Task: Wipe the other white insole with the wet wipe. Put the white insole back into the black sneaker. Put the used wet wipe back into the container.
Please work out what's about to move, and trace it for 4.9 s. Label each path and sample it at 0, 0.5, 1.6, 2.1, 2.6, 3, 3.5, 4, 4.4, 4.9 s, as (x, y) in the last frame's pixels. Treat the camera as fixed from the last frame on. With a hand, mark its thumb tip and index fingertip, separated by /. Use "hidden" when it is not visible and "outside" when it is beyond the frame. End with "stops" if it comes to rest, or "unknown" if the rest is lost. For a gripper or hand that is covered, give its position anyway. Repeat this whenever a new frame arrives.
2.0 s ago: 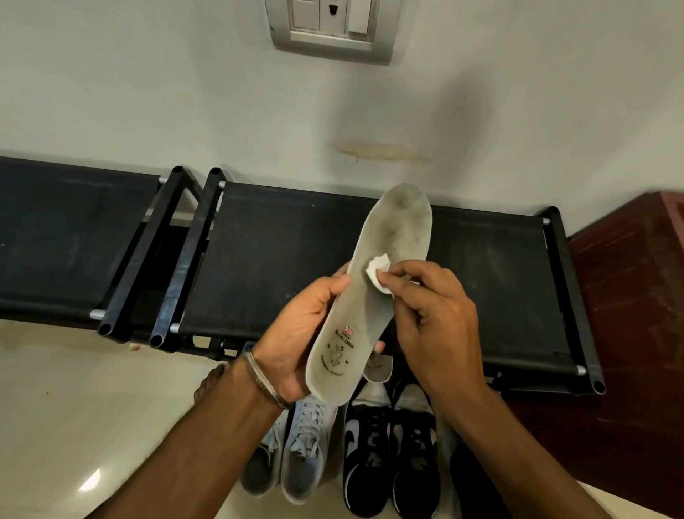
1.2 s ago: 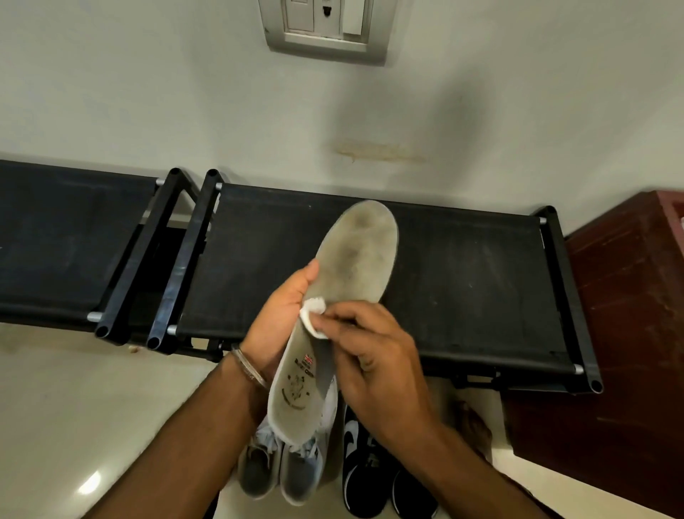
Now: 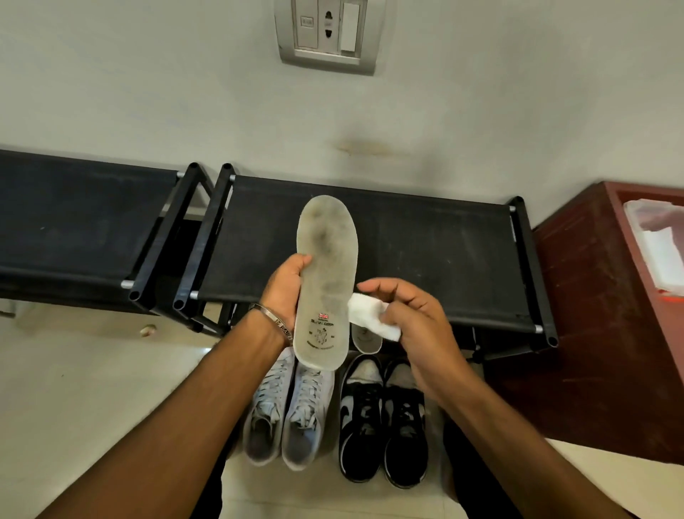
white insole: (326, 281) (354, 354) (425, 420) (433, 360) (427, 343) (422, 343) (427, 343) hidden hidden hidden
white wet wipe: (372, 316) (403, 397) (458, 447) (456, 373) (451, 337) (453, 345) (456, 354) (433, 368) (388, 291) (370, 250)
left hand: (310, 256)/(329, 263) (345, 346)/(355, 339) (408, 433)/(410, 415) (418, 345)/(419, 338) (408, 313)/(402, 312) (399, 316)/(399, 321) (405, 320)/(405, 320) (402, 349)/(405, 349) (372, 290)/(376, 281) (372, 264)/(369, 252)
right hand: (384, 316)/(359, 293) (414, 380)/(382, 354) (461, 433)/(440, 410) (451, 355)/(434, 342) (450, 318)/(450, 326) (439, 318)/(443, 327) (458, 357)/(442, 339) (437, 376)/(444, 342) (403, 298)/(417, 295) (378, 266)/(376, 254)

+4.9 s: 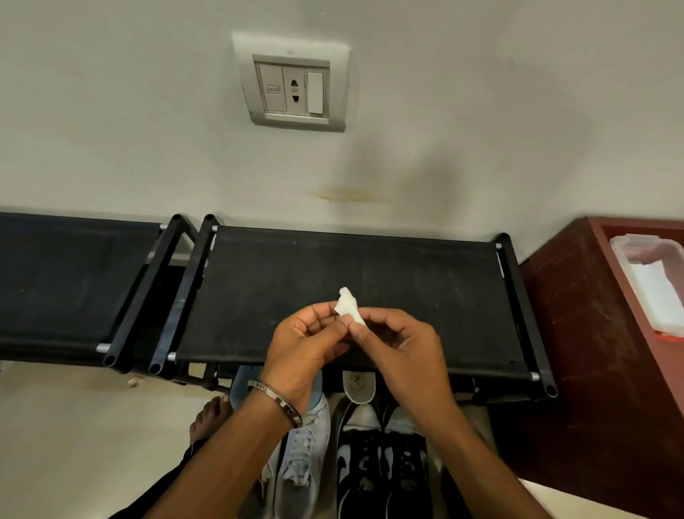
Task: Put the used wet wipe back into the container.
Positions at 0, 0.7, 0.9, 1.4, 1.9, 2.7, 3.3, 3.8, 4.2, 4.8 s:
white wet wipe: (347, 306) (357, 314) (360, 318) (364, 320) (360, 310) (369, 316) (361, 326) (384, 319) (381, 319) (369, 317)
left hand: (349, 322)/(348, 306) (351, 316)/(349, 301) (354, 320)/(349, 307) (351, 320)/(347, 312) (339, 306)/(349, 309) (362, 312)/(347, 308) (339, 323)/(337, 302) (371, 335)/(352, 309) (368, 338)/(365, 318) (359, 337)/(359, 323)
right hand: (356, 325)/(353, 311) (368, 321)/(360, 320) (374, 317)/(360, 317) (370, 319)/(362, 320) (378, 314)/(369, 314) (364, 322)/(365, 318) (383, 323)/(384, 302) (372, 337)/(370, 326) (375, 329)/(368, 325) (367, 334)/(352, 325)

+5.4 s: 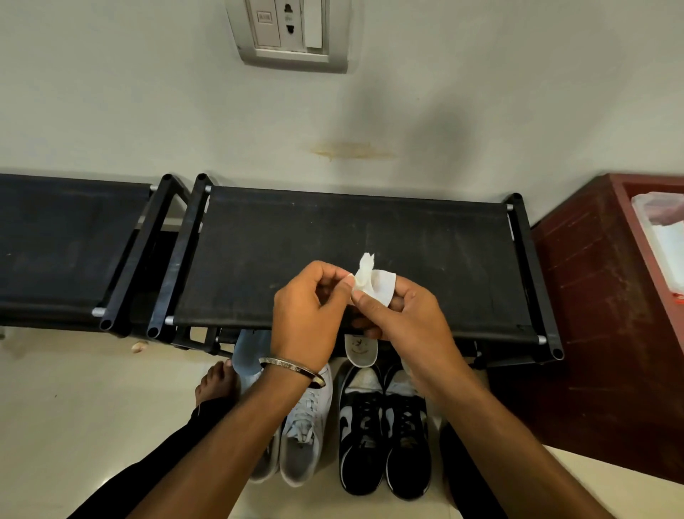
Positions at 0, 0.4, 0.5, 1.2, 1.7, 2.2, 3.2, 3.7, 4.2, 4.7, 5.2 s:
white wet wipe: (372, 280) (364, 281) (364, 279) (361, 282) (374, 272) (400, 284) (376, 282) (379, 291) (374, 301) (367, 291) (372, 293)
left hand: (348, 277)/(348, 278) (338, 273)/(342, 278) (341, 275)/(346, 276) (319, 265)/(334, 276) (336, 258)/(343, 249) (357, 291)/(370, 290) (345, 270)/(351, 265) (354, 286)/(346, 266) (362, 280)/(363, 276) (334, 269)/(346, 275) (343, 269)/(349, 283)
right hand: (361, 291)/(357, 279) (378, 288)/(364, 282) (378, 285)/(365, 280) (388, 268)/(373, 274) (405, 264)/(386, 274) (429, 257)/(412, 265) (377, 298)/(390, 255) (418, 265)/(408, 274) (387, 290)/(387, 288) (400, 278)/(385, 264) (406, 281)/(394, 264)

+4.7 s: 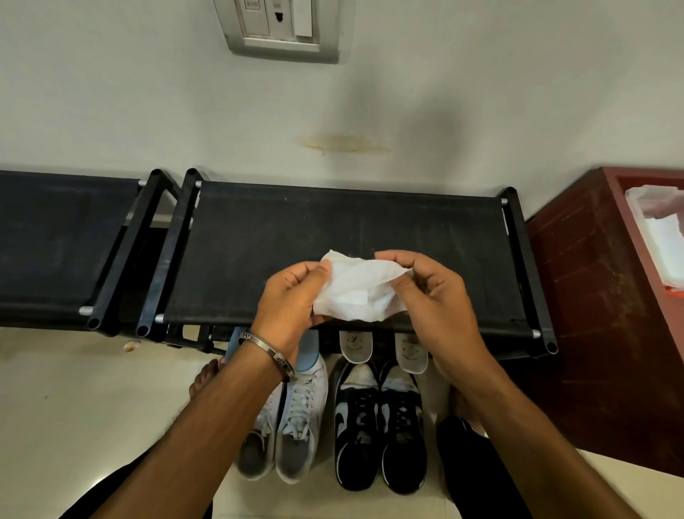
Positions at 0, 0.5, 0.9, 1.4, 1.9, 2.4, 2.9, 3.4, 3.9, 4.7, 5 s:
white wet wipe: (360, 287) (366, 288) (367, 296) (354, 286) (341, 290) (374, 302) (472, 345) (627, 333) outside outside outside
left hand: (327, 265)/(339, 271) (336, 265)/(342, 279) (347, 274)/(341, 279) (326, 260)/(324, 261) (327, 248)/(330, 247) (320, 247)/(322, 263) (410, 279)/(405, 310) (548, 262)/(538, 287) (669, 208)/(649, 223) (672, 204)/outside (655, 215)/(681, 206)
right hand: (394, 274)/(379, 259) (400, 276)/(388, 260) (373, 275)/(387, 277) (389, 278)/(384, 283) (363, 274)/(370, 252) (404, 287)/(393, 281) (518, 303)/(495, 309) (678, 310)/(649, 313) outside outside outside/(676, 264)

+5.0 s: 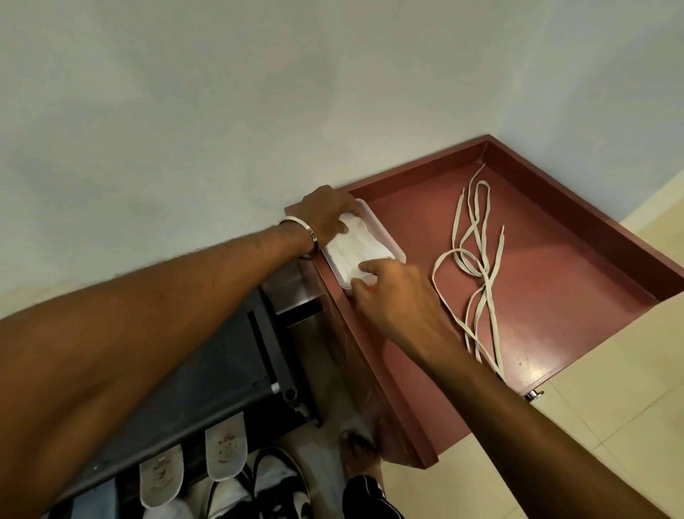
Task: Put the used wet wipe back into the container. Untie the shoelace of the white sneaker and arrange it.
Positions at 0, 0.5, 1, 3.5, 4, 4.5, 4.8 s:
left hand: (341, 227)/(357, 212) (345, 231)/(348, 225) (327, 225)/(324, 218) outside unknown
right hand: (354, 278)/(357, 265) (361, 282)/(360, 258) (342, 289)/(341, 259) outside outside outside outside

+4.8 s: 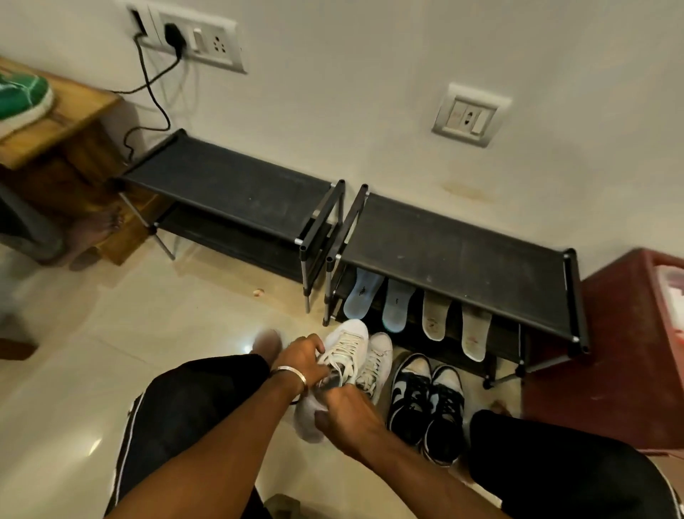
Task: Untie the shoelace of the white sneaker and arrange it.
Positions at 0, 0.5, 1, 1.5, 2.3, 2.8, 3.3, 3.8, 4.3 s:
white sneaker: (333, 372) (366, 331) (387, 232) (382, 221) stops
white shoelace: (343, 353) (379, 303) (395, 207) (386, 202) (391, 199) (386, 201) (380, 193) (395, 192) (404, 168)
left hand: (328, 367)/(323, 351) (366, 317)/(357, 306) (388, 217)/(379, 210) (378, 209)/(372, 204) (378, 216)/(384, 197) (386, 169)/(385, 185) (358, 78)/(367, 101) (364, 159)/(370, 172) (431, 108)/(425, 118)
right hand: (322, 412)/(323, 402) (353, 376)/(366, 384) (380, 256)/(380, 257) (378, 239)/(377, 242) (384, 217)/(385, 201) (397, 199)/(398, 196) (394, 211)/(387, 198) (415, 141)/(412, 137) (434, 62)/(418, 68)

